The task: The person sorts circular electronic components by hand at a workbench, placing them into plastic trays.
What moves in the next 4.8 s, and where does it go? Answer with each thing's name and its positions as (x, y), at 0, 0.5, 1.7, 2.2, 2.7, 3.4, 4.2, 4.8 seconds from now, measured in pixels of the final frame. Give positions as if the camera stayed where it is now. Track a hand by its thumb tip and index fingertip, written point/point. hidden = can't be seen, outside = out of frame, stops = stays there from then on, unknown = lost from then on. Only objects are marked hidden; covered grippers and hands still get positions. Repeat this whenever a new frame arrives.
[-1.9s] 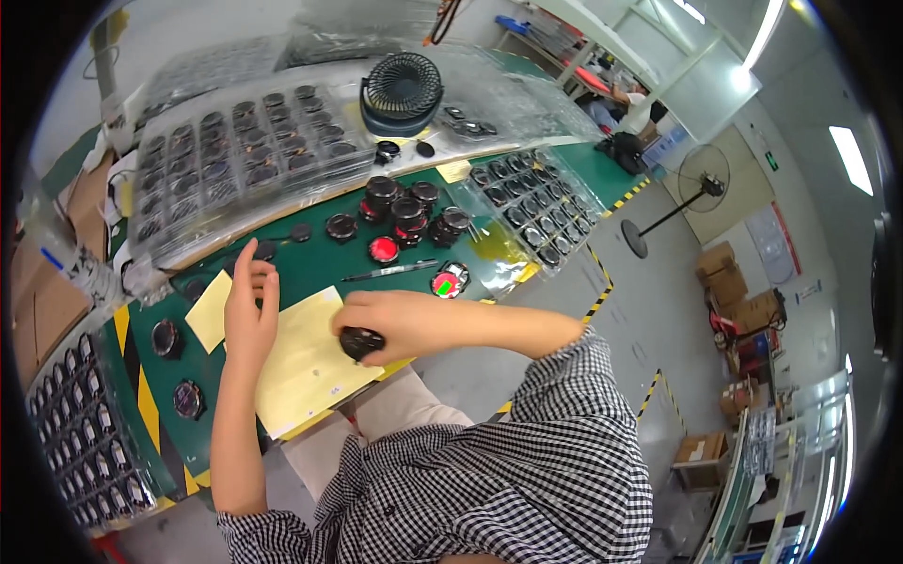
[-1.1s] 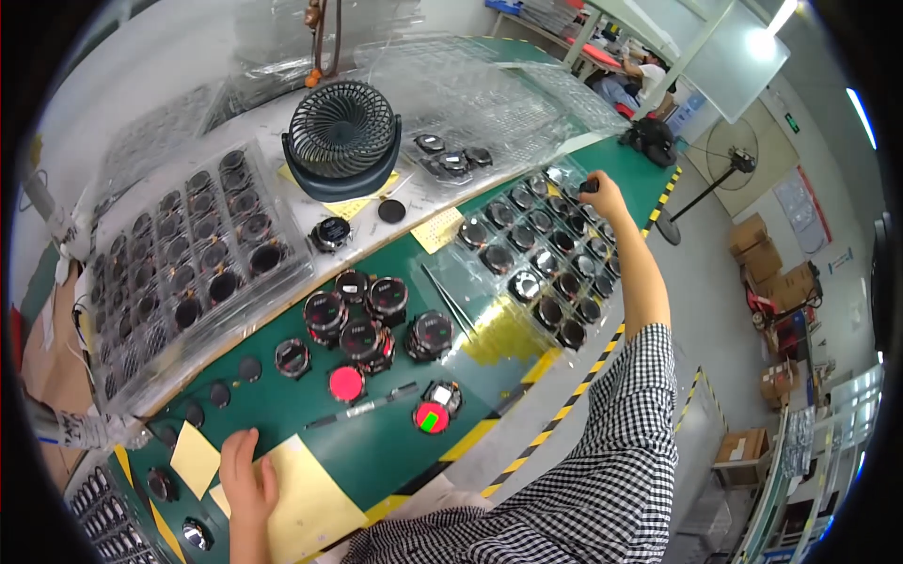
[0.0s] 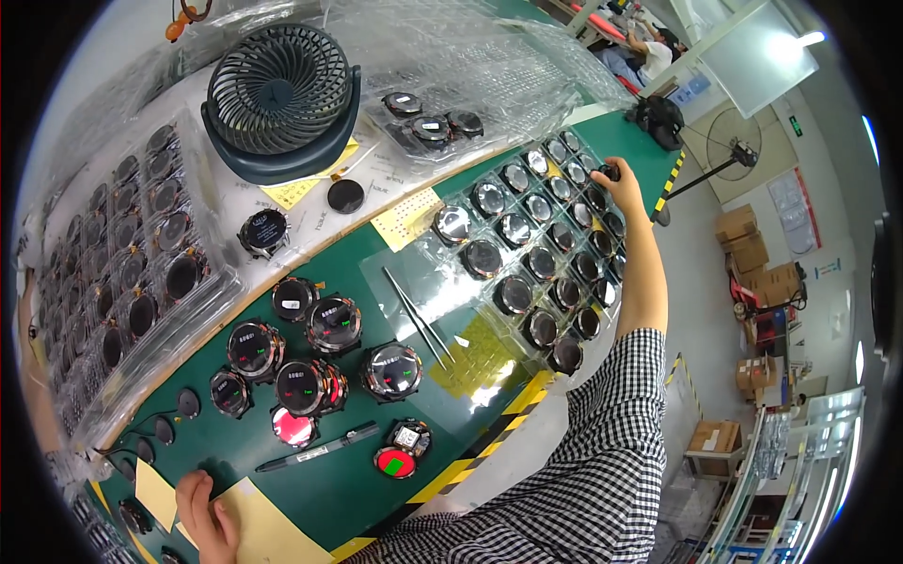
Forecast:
black round smartwatch body: (299, 384) (299, 384) (311, 361) (330, 334) (327, 350) (240, 511) (202, 438) (202, 459)
black round smartwatch body: hidden hidden hidden hidden hidden (242, 520) (176, 481) (176, 486)
left hand: (213, 501)/(204, 480) (213, 496)/(203, 477) (204, 495)/(194, 488) (214, 502)/(208, 498) (217, 503)/(211, 498) (162, 484)/(152, 464) (170, 481)/(161, 456) (175, 490)/(166, 463)
right hand: (592, 175)/(607, 160) (607, 189)/(622, 176) (330, 399)/(305, 345) (360, 377)/(321, 317) (350, 383)/(314, 338) (268, 537)/(217, 505) (192, 443)/(172, 403) (199, 460)/(174, 436)

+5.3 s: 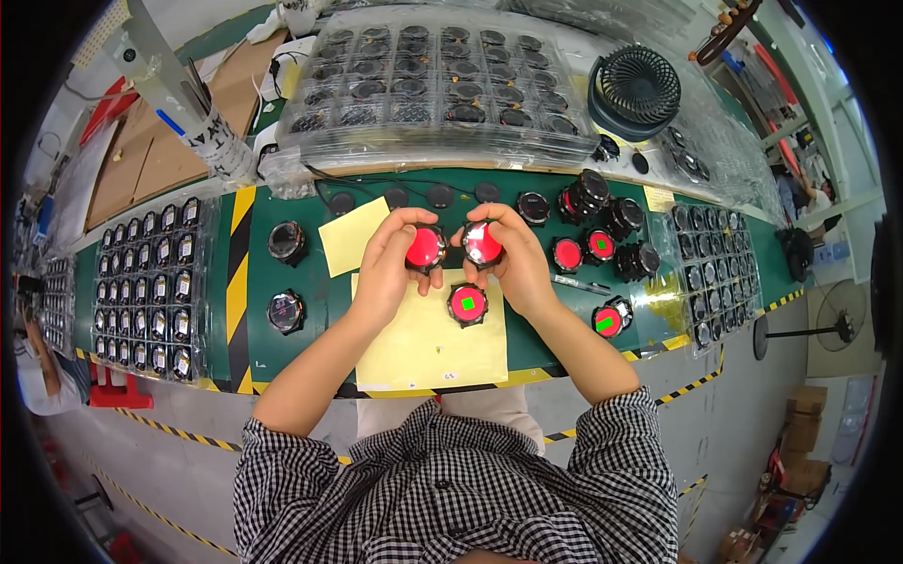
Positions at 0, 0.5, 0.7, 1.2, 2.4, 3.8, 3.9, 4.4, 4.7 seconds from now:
black round smartwatch body: (483, 243) (483, 244) (483, 237) (483, 243) (481, 238) (484, 232) (483, 229) (484, 221) (485, 219)
black round smartwatch body: (423, 247) (429, 247) (429, 241) (425, 243) (428, 239) (429, 217) (430, 217) (433, 218) (423, 212)
left hand: (408, 230)/(432, 222) (425, 237)/(437, 225) (415, 239)/(434, 214) (433, 240)/(432, 219) (421, 247)/(432, 208) (436, 240)/(435, 199) (432, 235)/(435, 204) (436, 237)/(440, 207) (429, 241)/(425, 196)
right hand: (494, 224)/(472, 216) (485, 226)/(470, 220) (494, 227)/(476, 209) (488, 231)/(476, 217) (486, 236)/(474, 208) (472, 242)/(485, 203) (474, 238)/(480, 211) (473, 238)/(481, 203) (474, 236)/(484, 193)

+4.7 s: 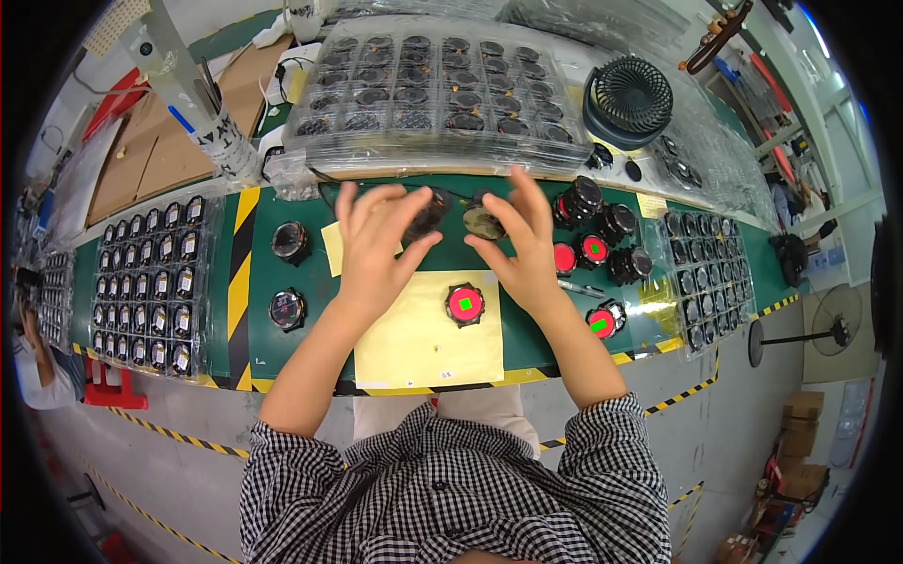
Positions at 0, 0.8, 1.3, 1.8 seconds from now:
right hand: (473, 238)/(484, 196) (466, 239)/(483, 183) (491, 228)/(476, 190) (477, 234)/(479, 190)

